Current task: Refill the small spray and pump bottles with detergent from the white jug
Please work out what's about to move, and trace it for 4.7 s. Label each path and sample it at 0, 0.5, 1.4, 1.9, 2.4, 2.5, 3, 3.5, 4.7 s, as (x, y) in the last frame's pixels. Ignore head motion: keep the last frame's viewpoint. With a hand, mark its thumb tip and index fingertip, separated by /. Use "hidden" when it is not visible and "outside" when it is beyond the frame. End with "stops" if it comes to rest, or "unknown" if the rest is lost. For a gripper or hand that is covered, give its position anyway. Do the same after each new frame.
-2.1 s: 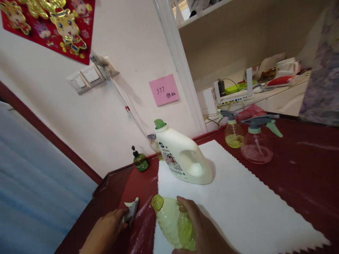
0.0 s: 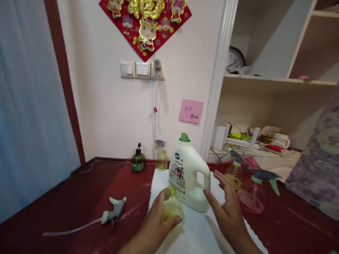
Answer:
white detergent jug with green spout: (189, 176) (188, 177) (229, 215) (227, 211) (225, 202) (224, 201) (219, 198) (218, 198) (224, 198)
right hand: (207, 189)/(214, 174) (194, 165)/(200, 160) (226, 215)/(226, 190) (225, 217)/(222, 189) (223, 215)/(219, 186) (223, 216)/(220, 186) (218, 215)/(215, 187) (220, 211)/(218, 187) (233, 217)/(225, 186)

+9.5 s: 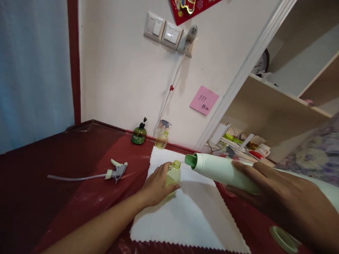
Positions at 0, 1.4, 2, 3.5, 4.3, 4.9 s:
grey trigger spray head with tube: (119, 171) (119, 171) (119, 171) (184, 108) (173, 150) (178, 152)
white detergent jug with green spout: (234, 174) (197, 155) (218, 153) stops
left hand: (178, 186)/(174, 164) (176, 183)/(167, 163) (179, 188)/(173, 161) (196, 116)/(190, 113) (180, 159)/(176, 152) (185, 162)/(181, 156)
right hand: (243, 188)/(237, 166) (206, 148)/(208, 147) (174, 176)/(173, 162) stops

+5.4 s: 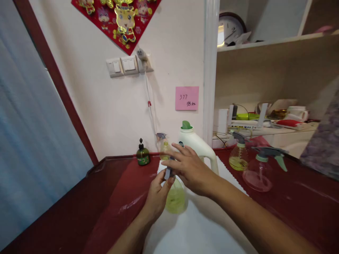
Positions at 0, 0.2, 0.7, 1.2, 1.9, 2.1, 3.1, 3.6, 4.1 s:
left hand: (174, 176)/(176, 169) (173, 176)/(174, 170) (176, 177)/(172, 173) (178, 177)/(173, 172) (176, 177)/(174, 173) (173, 176)/(175, 177) (177, 177)/(173, 173) (174, 176)/(177, 175) (177, 178)/(177, 175)
right hand: (177, 169)/(163, 165) (170, 170)/(166, 172) (168, 170)/(166, 171) (168, 170)/(167, 172) (168, 170)/(169, 172) (169, 170)/(169, 172) (169, 171)/(168, 172) (169, 172)/(166, 159) (168, 214)/(177, 177)

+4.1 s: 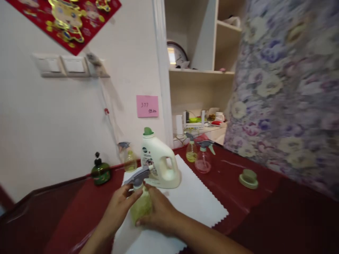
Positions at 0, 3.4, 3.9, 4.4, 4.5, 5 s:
yellow translucent spray bottle body: (141, 207) (222, 175) stops
grey trigger spray head with tube: (139, 177) hidden (227, 153) stops
dark green round bottle: (101, 174) (102, 176) (118, 188) (146, 227) (145, 232) (142, 236)
black pump head with tube: (97, 160) (97, 162) (105, 167) (136, 199) (133, 202) (133, 204)
left hand: (143, 186)/(144, 182) (105, 169)/(99, 167) (121, 187)/(117, 174) (139, 240)/(139, 196) (133, 223)/(140, 194) (141, 224)/(139, 201)

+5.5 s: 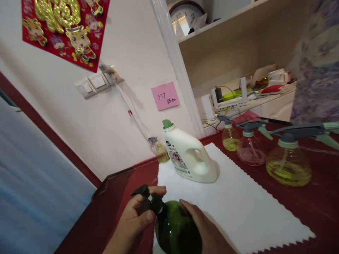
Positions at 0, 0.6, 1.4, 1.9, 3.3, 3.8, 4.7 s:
white detergent jug with green spout: (188, 155) (188, 155) (188, 155) (188, 155) (183, 161) (196, 188) (181, 198)
dark green round bottle: (177, 228) (179, 226) (180, 225) (182, 219) (169, 196) stops
black pump head with tube: (151, 200) (95, 182) (140, 203) (139, 210) stops
left hand: (152, 209)/(159, 193) (99, 183)/(106, 174) (139, 206)/(140, 201) (183, 248)/(171, 190) (173, 212)/(162, 182) (174, 212)/(163, 182) (175, 212)/(163, 182)
right hand: (185, 243)/(178, 201) (183, 250)/(180, 198) (184, 250)/(182, 199) (185, 243)/(185, 194) (184, 150)/(193, 139) (191, 175)/(198, 154) (190, 208)/(182, 178)

